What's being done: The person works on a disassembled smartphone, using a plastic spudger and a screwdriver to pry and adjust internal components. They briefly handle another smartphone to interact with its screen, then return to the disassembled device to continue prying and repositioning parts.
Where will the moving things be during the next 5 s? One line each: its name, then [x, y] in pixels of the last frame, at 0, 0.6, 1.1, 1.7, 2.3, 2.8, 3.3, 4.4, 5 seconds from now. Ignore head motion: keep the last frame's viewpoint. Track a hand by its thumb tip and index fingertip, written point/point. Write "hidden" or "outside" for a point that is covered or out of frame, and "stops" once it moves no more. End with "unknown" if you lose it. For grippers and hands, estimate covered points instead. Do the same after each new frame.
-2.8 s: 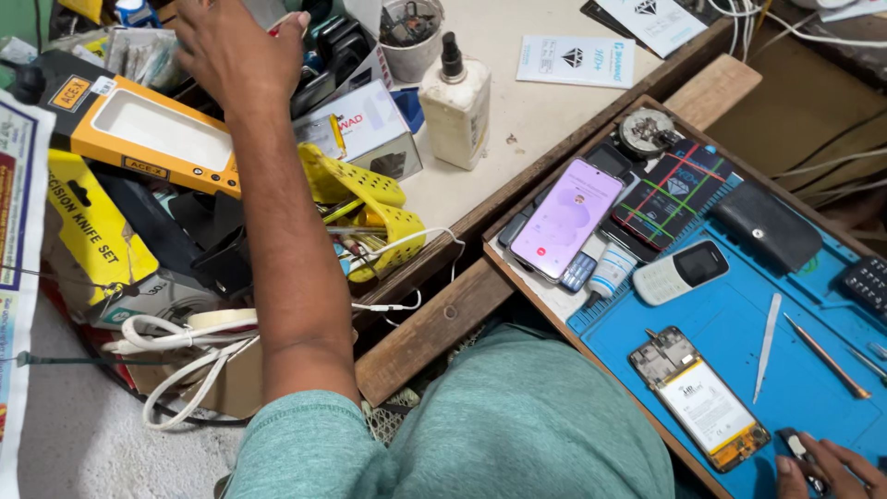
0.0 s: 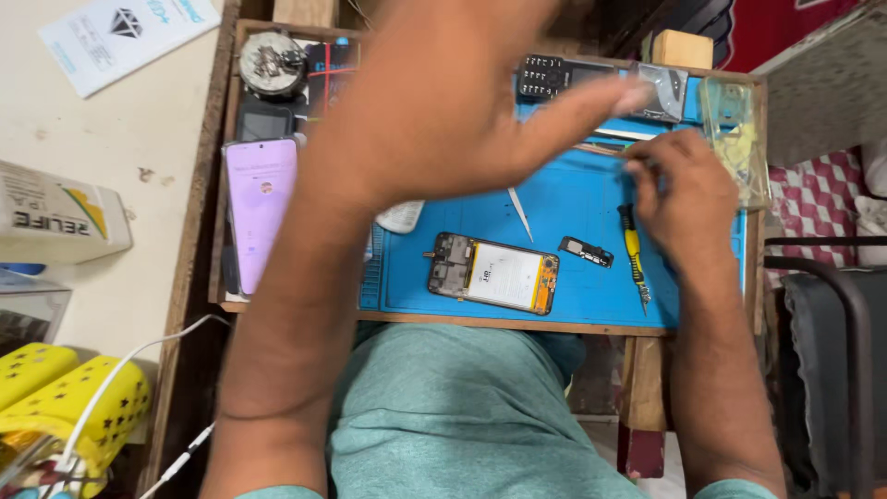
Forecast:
disassembled smartphone with exposed battery: [493, 273] [493, 273] [493, 273] [493, 273] [493, 273] [522, 262] [520, 247] [493, 241] [540, 315]
yellow and black screwdriver: [633, 256] [633, 256] [633, 256] [633, 256] [633, 256] [709, 208] [638, 271] [642, 221] [646, 233]
silver tweezers: [517, 208] [517, 208] [540, 196] [543, 171] [536, 155] stops
small black phone speaker module: [586, 251] [586, 251] [625, 197] [611, 149] [622, 131] stops
slim copper-colored tool: [610, 151] [651, 106] stops
left hand: [579, 104]/outside [514, 215]/[530, 175] [531, 171]/[534, 170] [531, 154]/[527, 149] [524, 181]/[540, 169] [535, 286]/[550, 239] [536, 274]/[534, 198] [488, 249]/[483, 220] [565, 315]/[563, 257]
right hand: [630, 165]/[633, 156] [626, 219]/[632, 198] [637, 210]/[646, 201] [614, 172]/[639, 149] [652, 255]/[674, 219] [689, 242]/[703, 238] [598, 291]/[604, 270] [637, 249]/[674, 226] [583, 257]/[578, 222]

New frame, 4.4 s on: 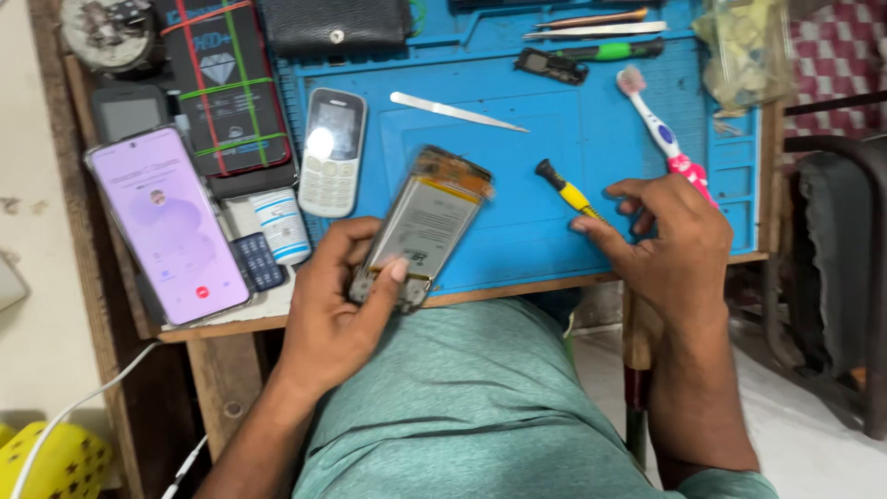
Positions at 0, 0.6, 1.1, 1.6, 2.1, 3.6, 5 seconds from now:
disassembled smartphone with exposed battery: [423, 230] [488, 302] [480, 302] [472, 303] [423, 282] [432, 259] [443, 240]
yellow and black screwdriver: [577, 200] [635, 177] stops
thin dark metal pry tool: hidden hidden hidden hidden hidden [830, 126] [564, 282]
left hand: [401, 266]/[388, 231] [500, 326]/[491, 256] [501, 330]/[510, 273] [493, 330]/[508, 273] [433, 280]/[428, 211] [445, 301]/[431, 218] [478, 304]/[490, 280]
right hand: [580, 224]/[617, 191] [516, 248]/[507, 205] [529, 246]/[515, 210] [522, 253]/[510, 209] [637, 245]/[656, 217] [752, 165]/[752, 161] [533, 265]/[531, 258]

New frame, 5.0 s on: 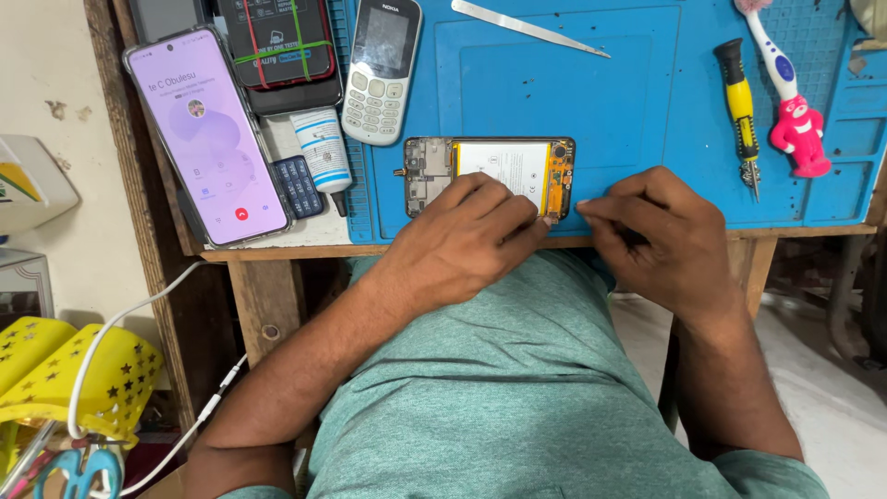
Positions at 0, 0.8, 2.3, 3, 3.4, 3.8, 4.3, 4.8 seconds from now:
right hand: [590, 212]/[589, 203] [594, 204]/[591, 185] [564, 229]/[565, 215] [570, 227]/[571, 217] stops

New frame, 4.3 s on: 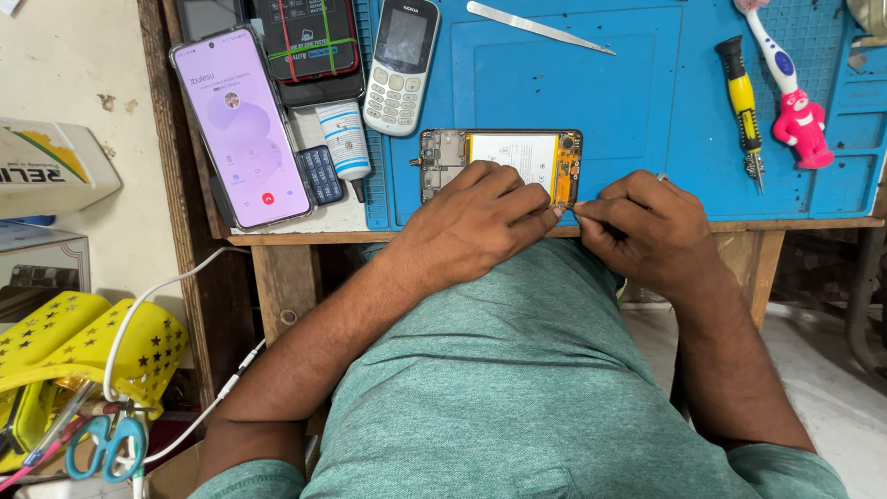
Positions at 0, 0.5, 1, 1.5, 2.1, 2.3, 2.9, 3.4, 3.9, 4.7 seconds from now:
disassembled smartphone with exposed battery: [502, 168] [502, 168] [501, 174] [500, 171] [504, 172] [507, 168] [512, 184] stops
left hand: [530, 231]/[552, 211] [533, 236]/[554, 216] [531, 238]/[561, 218] [531, 236]/[554, 216] [526, 225]/[543, 170] [526, 219]/[537, 142] [518, 195]/[561, 148] [523, 207]/[558, 149] [525, 205]/[558, 143] [513, 195]/[553, 145]
right hand: [580, 218]/[583, 210] [576, 219]/[581, 210] [582, 221]/[585, 214] [583, 214]/[584, 200] [588, 209]/[588, 195] [596, 203]/[599, 193] [584, 218]/[587, 209] [578, 216]/[585, 209] stops

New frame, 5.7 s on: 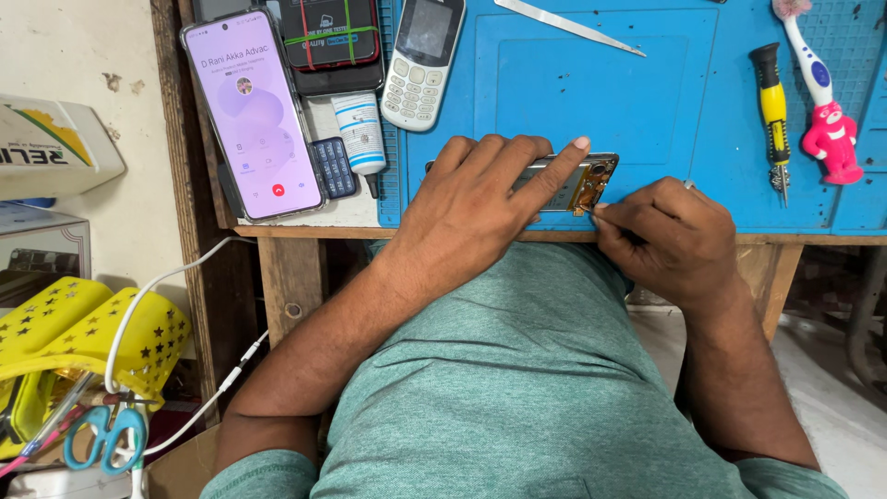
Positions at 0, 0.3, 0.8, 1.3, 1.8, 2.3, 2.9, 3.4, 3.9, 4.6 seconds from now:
thin dark metal pry tool: hidden hidden [637, 233] [665, 216] [609, 222] hidden hidden hidden hidden hidden
left hand: [529, 190]/[580, 145] [532, 191]/[577, 144] [543, 196]/[585, 153] [546, 209]/[584, 153] [539, 224]/[581, 147] stops
right hand: [594, 215]/[606, 215] [592, 215]/[603, 213] [611, 220]/[620, 218] [609, 223]/[616, 213] [601, 222]/[608, 219] [598, 222]/[605, 216] [597, 220]/[606, 216] [604, 218]/[613, 216] stops

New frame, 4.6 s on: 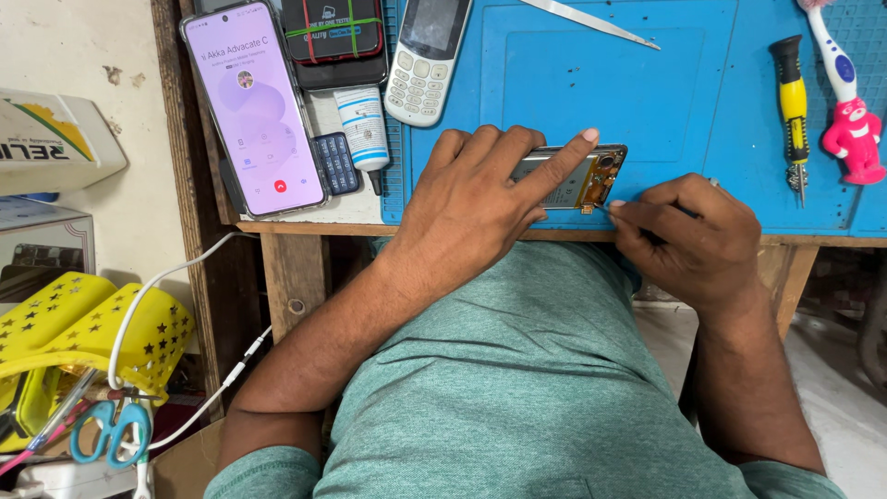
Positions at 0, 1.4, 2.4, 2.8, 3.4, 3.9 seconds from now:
disassembled smartphone with exposed battery: [543, 176] [547, 170] [539, 162] [535, 163] [516, 165] [555, 153]
left hand: [548, 217]/[591, 139] [557, 211]/[594, 132] [552, 218]/[564, 111] [546, 216]/[557, 109] [541, 215]/[544, 110] [521, 183]/[597, 102]
right hand: [612, 213]/[620, 209] [679, 188]/[685, 191] [684, 186]/[693, 196] [700, 185]/[706, 179] [673, 186]/[675, 178] [674, 196]/[677, 192]

